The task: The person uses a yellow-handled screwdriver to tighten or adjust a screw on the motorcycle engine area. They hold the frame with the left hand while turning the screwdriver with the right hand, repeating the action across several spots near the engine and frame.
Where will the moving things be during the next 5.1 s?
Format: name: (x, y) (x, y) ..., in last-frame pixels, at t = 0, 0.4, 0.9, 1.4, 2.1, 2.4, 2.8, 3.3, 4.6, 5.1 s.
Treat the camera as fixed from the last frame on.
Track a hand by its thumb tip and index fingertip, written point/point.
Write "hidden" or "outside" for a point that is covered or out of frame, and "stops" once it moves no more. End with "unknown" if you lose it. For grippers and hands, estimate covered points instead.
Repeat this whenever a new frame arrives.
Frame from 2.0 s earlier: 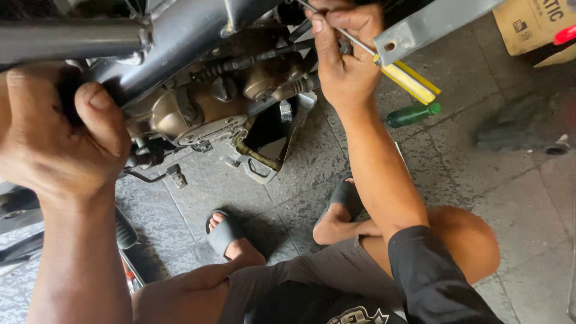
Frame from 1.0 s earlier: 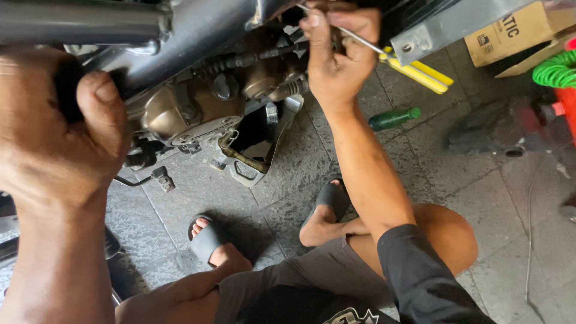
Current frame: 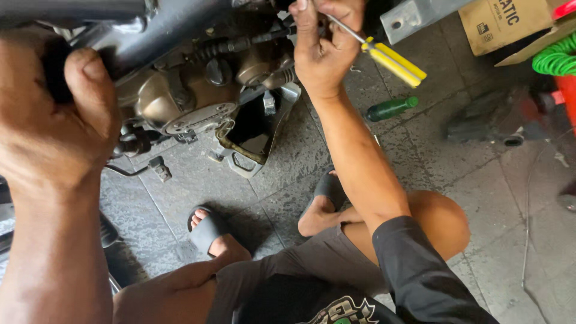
yellow-handled screwdriver: (368, 45) (358, 52) (348, 44) (316, 36) (341, 49) (325, 56) (306, 55) (288, 28) (227, 71) (183, 38)
right hand: (309, 6)/(327, 8) (297, 13)/(310, 14) (287, 9)/(301, 11) (268, 13)/(277, 11) (283, 20)/(289, 15) (274, 29)/(275, 25) (268, 17)/(271, 10) outside (190, 32)/(178, 21) (170, 52)/(174, 23)

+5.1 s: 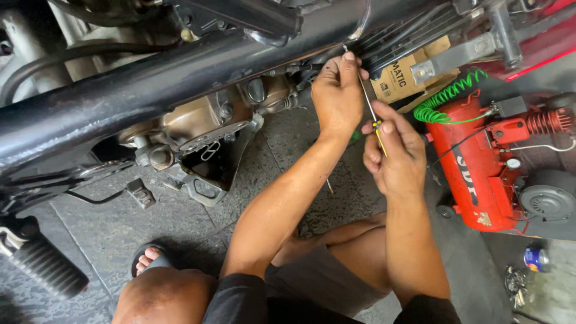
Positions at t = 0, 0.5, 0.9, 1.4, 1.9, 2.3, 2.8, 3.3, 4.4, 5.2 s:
yellow-handled screwdriver: (373, 113) (357, 86) (371, 100) (370, 106) (352, 110) (362, 117) (350, 111) (355, 118) (352, 124) (344, 144)
left hand: (349, 54)/(359, 69) (342, 38)/(354, 49) (348, 49)/(362, 66) (352, 63)/(364, 79) (340, 62)/(352, 79) (346, 71)/(356, 84) (341, 63)/(350, 81) (344, 71)/(355, 87) (341, 76)/(354, 91) (328, 94)/(337, 110)
right hand: (375, 129)/(374, 100) (354, 88)/(355, 70) (369, 98)/(365, 81) (372, 114)/(369, 95) (351, 119)/(350, 87) (359, 129)/(362, 99) (343, 118)/(345, 92) (350, 127)/(350, 100) (349, 133)/(351, 104) (341, 152)/(344, 123)

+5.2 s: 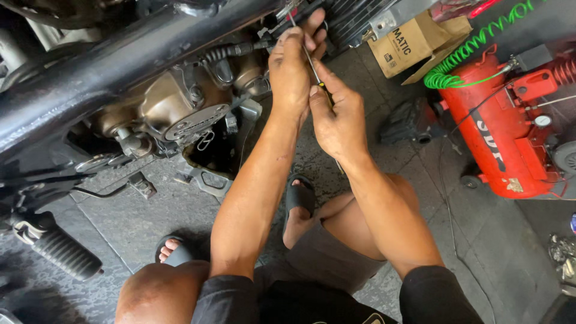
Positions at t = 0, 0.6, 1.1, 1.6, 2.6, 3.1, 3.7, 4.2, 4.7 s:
yellow-handled screwdriver: (319, 81) (317, 68) (316, 82) (317, 78) (319, 78) (323, 93) (323, 90) (328, 90) (317, 92)
left hand: (296, 30)/(307, 46) (298, 18)/(310, 35) (290, 34)/(304, 50) (294, 29)/(308, 46) (285, 38)/(302, 51) (300, 49)/(313, 62) (296, 48)/(313, 62) (295, 48)/(311, 66) (297, 50)/(313, 68)
right hand: (315, 87)/(314, 56) (311, 77)/(312, 43) (313, 87)/(310, 56) (314, 84)/(312, 51) (318, 87)/(311, 53) (327, 100)/(325, 67) (327, 96)/(325, 63) (328, 97)/(324, 65) (320, 105)/(319, 73)

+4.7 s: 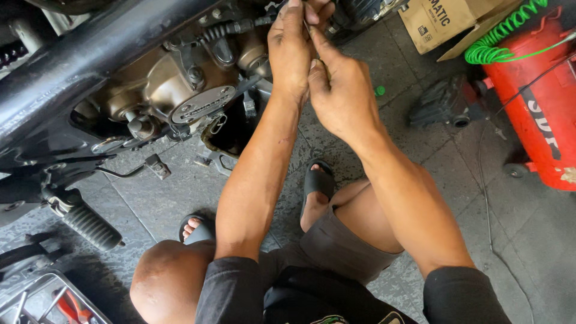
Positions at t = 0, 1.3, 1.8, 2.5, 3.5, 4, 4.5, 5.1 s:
yellow-handled screwdriver: (314, 52) (320, 54) (322, 64) (309, 66) (311, 50) (311, 37) (306, 44) (315, 49)
left hand: (291, 2)/(311, 23) (293, 8)/(314, 27) (294, 11)/(313, 30) (286, 12)/(302, 35) outside/(309, 18) outside/(314, 5) stops
right hand: (314, 66)/(313, 27) (323, 70)/(319, 32) (318, 68)/(315, 35) (304, 69)/(305, 35) (305, 58)/(304, 20) (307, 48)/(304, 11) (301, 52)/(299, 11) (310, 54)/(304, 15)

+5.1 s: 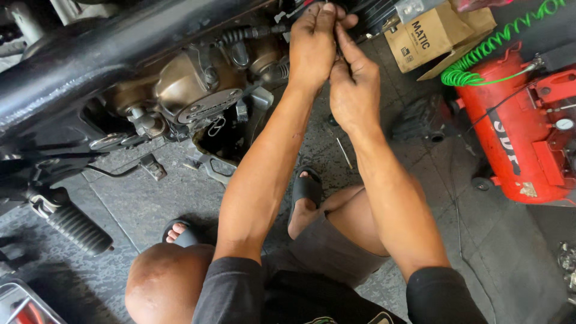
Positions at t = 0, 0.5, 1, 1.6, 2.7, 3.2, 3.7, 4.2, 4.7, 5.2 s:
yellow-handled screwdriver: (339, 56) (339, 59) (337, 63) (339, 59) (330, 66) (328, 64) (325, 65) (321, 62) stops
left hand: (326, 4)/(341, 16) (326, 9)/(339, 21) (329, 11)/(341, 24) (325, 12)/(336, 27) (322, 13)/(337, 28) (318, 13)/(334, 29) (314, 13)/(327, 30) (310, 14)/(324, 33) (308, 13)/(320, 29) (307, 13)/(319, 28)
right hand: (336, 59)/(334, 22) (336, 67)/(335, 30) (335, 68)/(335, 30) (338, 68)/(334, 32) (328, 69)/(328, 32) (326, 70)/(325, 33) (325, 71)/(321, 32) (321, 71)/(317, 34) (310, 72)/(311, 35) (315, 73)/(312, 36)

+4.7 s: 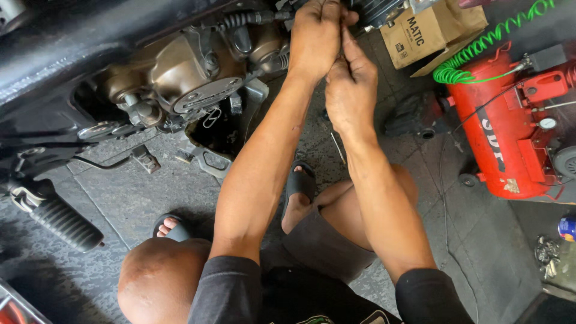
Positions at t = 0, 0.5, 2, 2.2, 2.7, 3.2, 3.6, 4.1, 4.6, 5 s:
left hand: outside/(344, 14) outside/(343, 12) (336, 5)/(348, 21) (335, 8)/(347, 23) (330, 13)/(337, 23) (335, 9)/(347, 22) (336, 3)/(347, 18) (332, 9)/(334, 24) outside/(347, 16) (329, 1)/(343, 20)
right hand: (334, 60)/(337, 19) (339, 60)/(338, 20) (348, 62)/(348, 22) (348, 66)/(348, 25) (346, 67)/(346, 28) (345, 63)/(345, 22) (335, 64)/(340, 23) (342, 62)/(339, 29) (338, 63)/(340, 21) (340, 65)/(336, 27)

